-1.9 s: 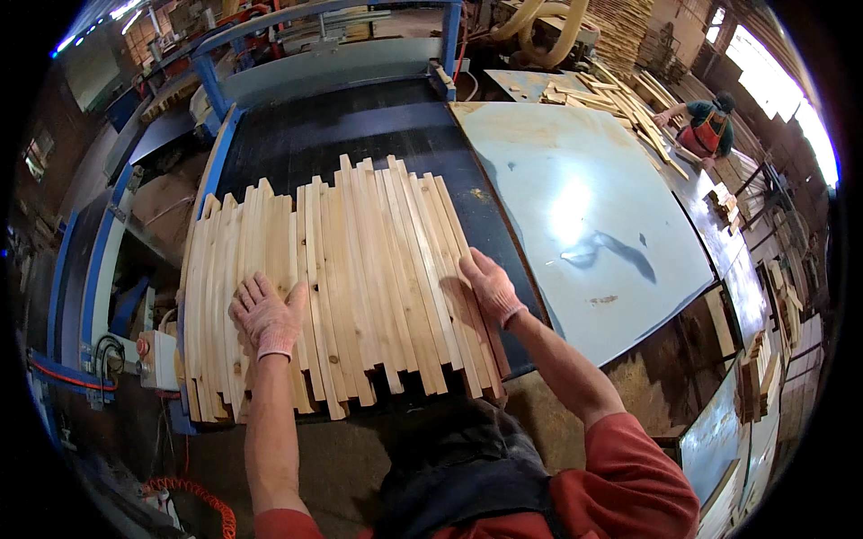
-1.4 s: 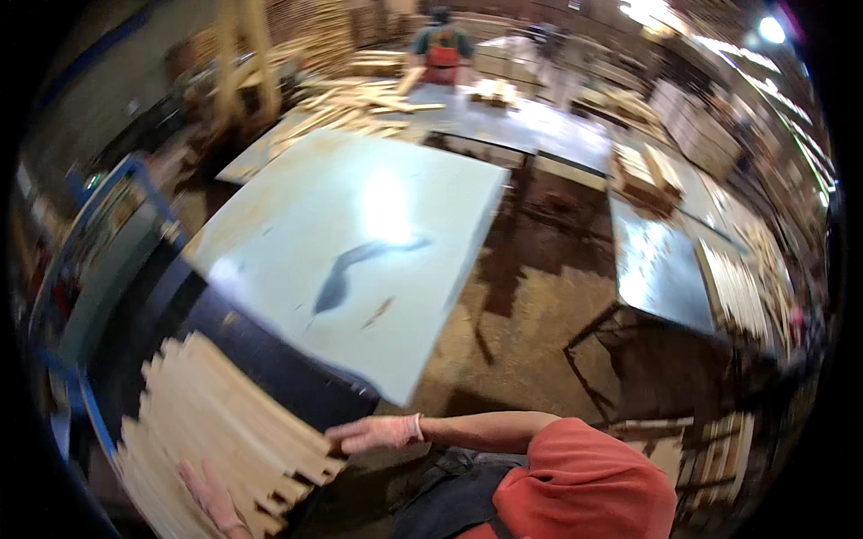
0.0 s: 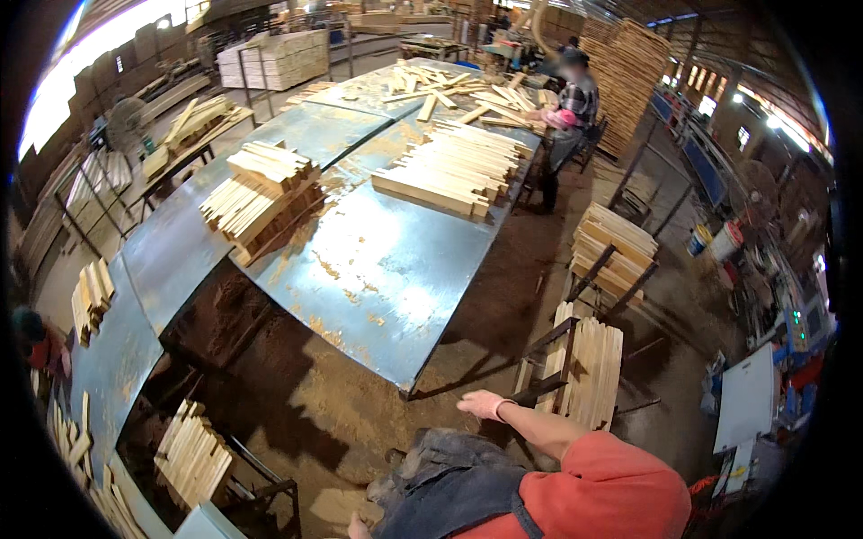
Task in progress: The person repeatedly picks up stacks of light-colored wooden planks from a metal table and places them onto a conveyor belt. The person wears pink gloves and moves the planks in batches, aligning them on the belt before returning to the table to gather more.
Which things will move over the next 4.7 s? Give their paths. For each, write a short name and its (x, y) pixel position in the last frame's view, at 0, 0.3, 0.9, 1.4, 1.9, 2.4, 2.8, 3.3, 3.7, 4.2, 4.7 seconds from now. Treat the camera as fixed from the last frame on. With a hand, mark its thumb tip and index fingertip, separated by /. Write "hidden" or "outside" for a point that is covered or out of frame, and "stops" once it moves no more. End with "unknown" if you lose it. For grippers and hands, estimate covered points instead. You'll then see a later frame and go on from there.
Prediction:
batch of light wooden planks: (438, 178) (438, 178) (438, 178) (439, 185) (423, 192) (414, 202) (392, 242) (367, 301) (367, 308) (360, 315) (360, 331)
left hand: (357, 506)/(364, 510) (302, 435)/(305, 444) (402, 305)/(404, 311) (411, 266)/(417, 272) (396, 231)/(390, 241) (397, 216)/(386, 226) (386, 282)/(370, 299) (352, 357)/(343, 367) (332, 359)/(329, 368) (339, 371)/(344, 371) (371, 399)/(366, 397)
right hand: (469, 409)/(463, 405) (446, 381)/(442, 380) (488, 206)/(497, 206) (498, 174)/(509, 171) (494, 197)/(495, 204) (445, 178)/(455, 188) (420, 209)/(431, 216) (404, 261)/(411, 265) (407, 250)/(405, 247) (393, 275)/(394, 279) (393, 282)/(394, 282)

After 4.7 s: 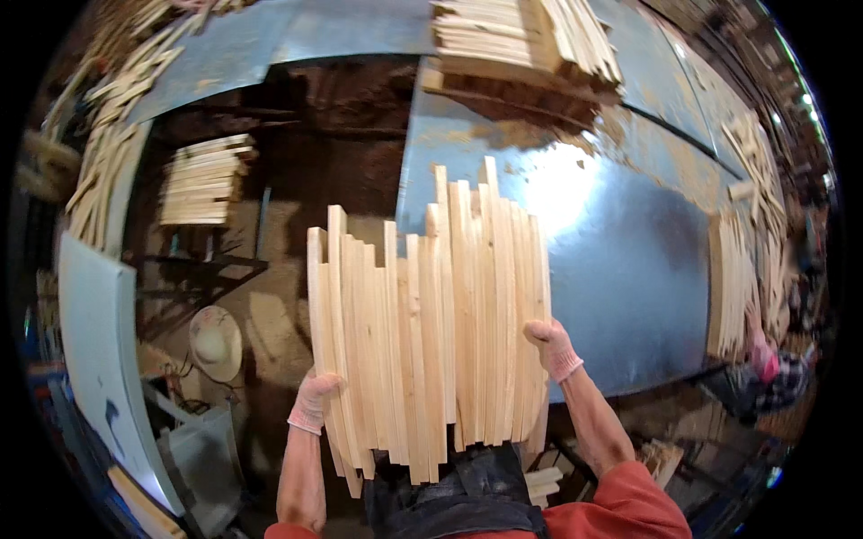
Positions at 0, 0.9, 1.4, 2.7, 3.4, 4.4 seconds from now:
batch of light wooden planks: (429, 323) (158, 438) (134, 444) (92, 413) (103, 382) (80, 401)
small bundle of light wooden planks: hidden hidden hidden hidden (126, 467) (157, 494)
left hand: (338, 382)/(349, 360) (158, 516)/(161, 495) (128, 502)/(135, 485) (127, 478)/(108, 460) (118, 471)/(108, 476) outside
right hand: (530, 327)/(531, 325) (138, 377)/(143, 381) (99, 371)/(105, 373) (69, 351)/(79, 345) (71, 346)/(80, 339) (112, 452)/(97, 440)

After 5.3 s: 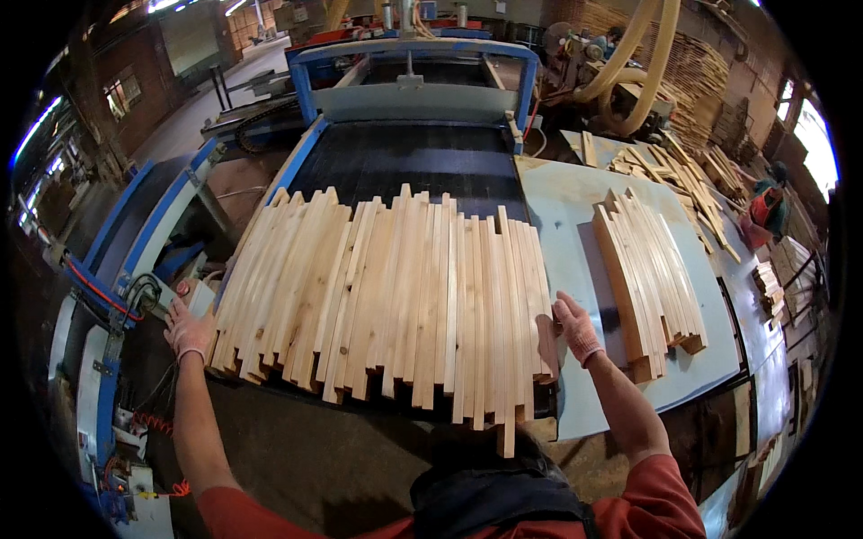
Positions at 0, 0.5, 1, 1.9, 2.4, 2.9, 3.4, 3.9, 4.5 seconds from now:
wide batch of light wooden planks: (324, 290) (347, 286) (369, 165) (369, 165) (369, 165) (369, 165) hidden hidden hidden
batch of light wooden planks: (647, 280) (647, 280) (647, 280) (647, 280) (647, 280) (659, 280) (656, 271) (636, 270) (540, 303)
small bundle of light wooden planks: (492, 317) (493, 311) (496, 167) (496, 167) (496, 167) (496, 167) hidden hidden hidden
left hand: (207, 314)/(173, 296) (199, 307)/(172, 295) (387, 453)/(391, 454) (441, 445)/(453, 438) (538, 386)/(548, 384) (620, 316)/(604, 291) (620, 317)/(602, 289) (622, 314)/(589, 288) (504, 367)/(469, 323)
right hand: (556, 303)/(557, 293) (547, 291)/(545, 283) (549, 291)/(547, 283) (542, 302)/(539, 289) (616, 411)/(602, 391) (627, 353)/(616, 347) (692, 282)/(689, 273) (666, 270)/(665, 285) (580, 317)/(584, 314)

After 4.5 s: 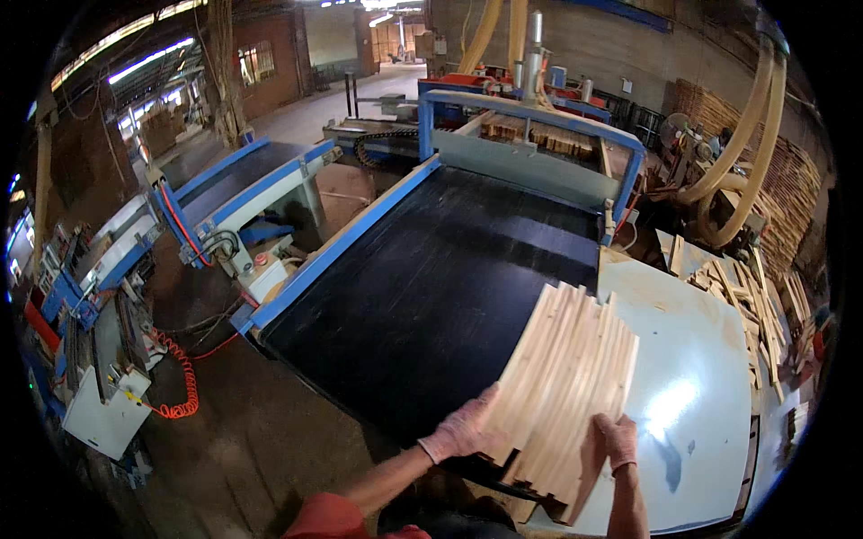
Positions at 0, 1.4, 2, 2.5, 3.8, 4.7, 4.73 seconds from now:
batch of light wooden planks: (564, 391) (403, 283) hidden hidden hidden hidden hidden
left hand: (504, 437)/(492, 385) (383, 310)/(379, 290) outside outside outside unknown
right hand: (599, 419)/(606, 418) (393, 479)/(405, 484) outside outside unknown

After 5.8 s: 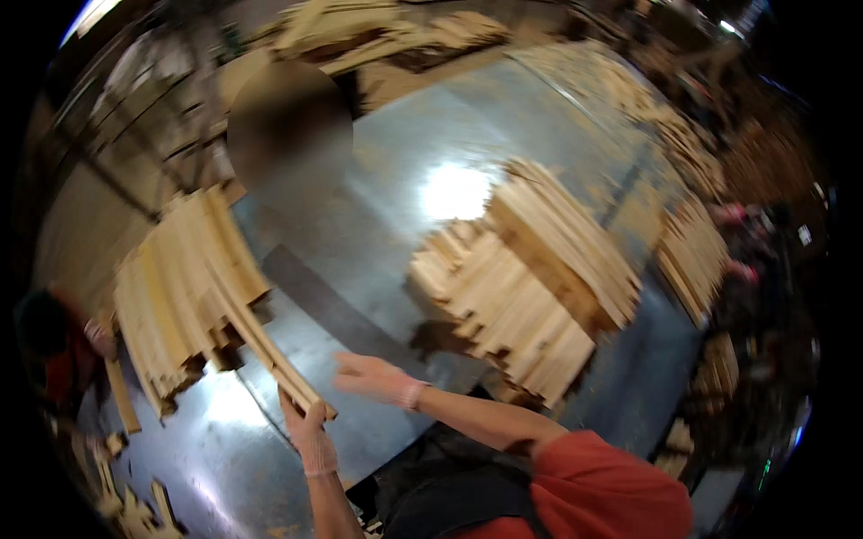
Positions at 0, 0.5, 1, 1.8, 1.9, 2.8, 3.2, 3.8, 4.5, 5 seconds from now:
pair of yellowish wooden planks: (263, 344) (531, 276) (565, 278) hidden hidden hidden hidden hidden hidden hidden
single pale wooden plank: hidden hidden hidden (149, 333) (149, 333) (300, 292) (517, 280) (511, 287) hidden hidden
left hand: (319, 402)/(288, 377) (514, 419)/(488, 380) (456, 439)/(433, 425) (237, 408)/(225, 409) (213, 393)/(192, 398) (360, 413)/(339, 389) (345, 423)/(334, 411) (222, 400)/(212, 412) (200, 375)/(193, 387) (178, 332)/(168, 345)
right hand: (341, 383)/(346, 375) (514, 305)/(522, 289) (568, 298)/(572, 282) (368, 357)/(369, 324) (359, 370)/(363, 339) (320, 337)/(329, 323) (549, 309)/(553, 299) (449, 314)/(450, 280) (287, 268)/(283, 260) (265, 253)/(272, 245)

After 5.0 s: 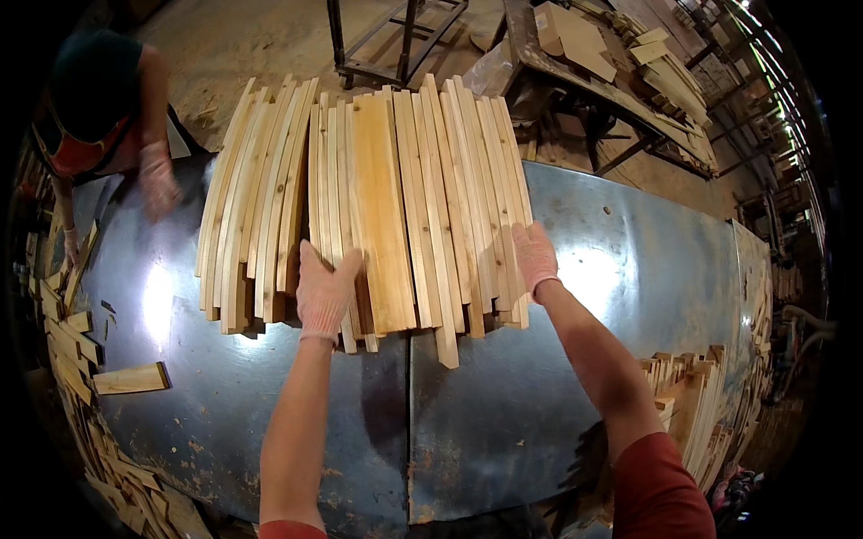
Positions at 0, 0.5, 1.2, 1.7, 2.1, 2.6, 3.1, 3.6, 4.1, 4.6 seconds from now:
batch of knotty wooden planks: (421, 216) (414, 221) (486, 417) (505, 449) (510, 451) (506, 457) (506, 457) (506, 457) (506, 457) (502, 445)
single wide yellowish plank: (382, 213) (383, 234) (482, 462) (499, 499) outside outside outside outside hidden hidden
left hand: (347, 259)/(299, 251) (349, 253)/(306, 258) (434, 477)/(392, 469) (488, 497)/(451, 487) outside/(420, 528) outside outside outside (399, 506)/(371, 485) (405, 472)/(378, 453)
right hand: (508, 238)/(518, 234) (510, 233)/(521, 241) (562, 433)/(570, 422) (567, 461)/(571, 449) (559, 493)/(579, 468) outside/(478, 535) outside outside (588, 463)/(602, 441) (574, 431)/(582, 409)

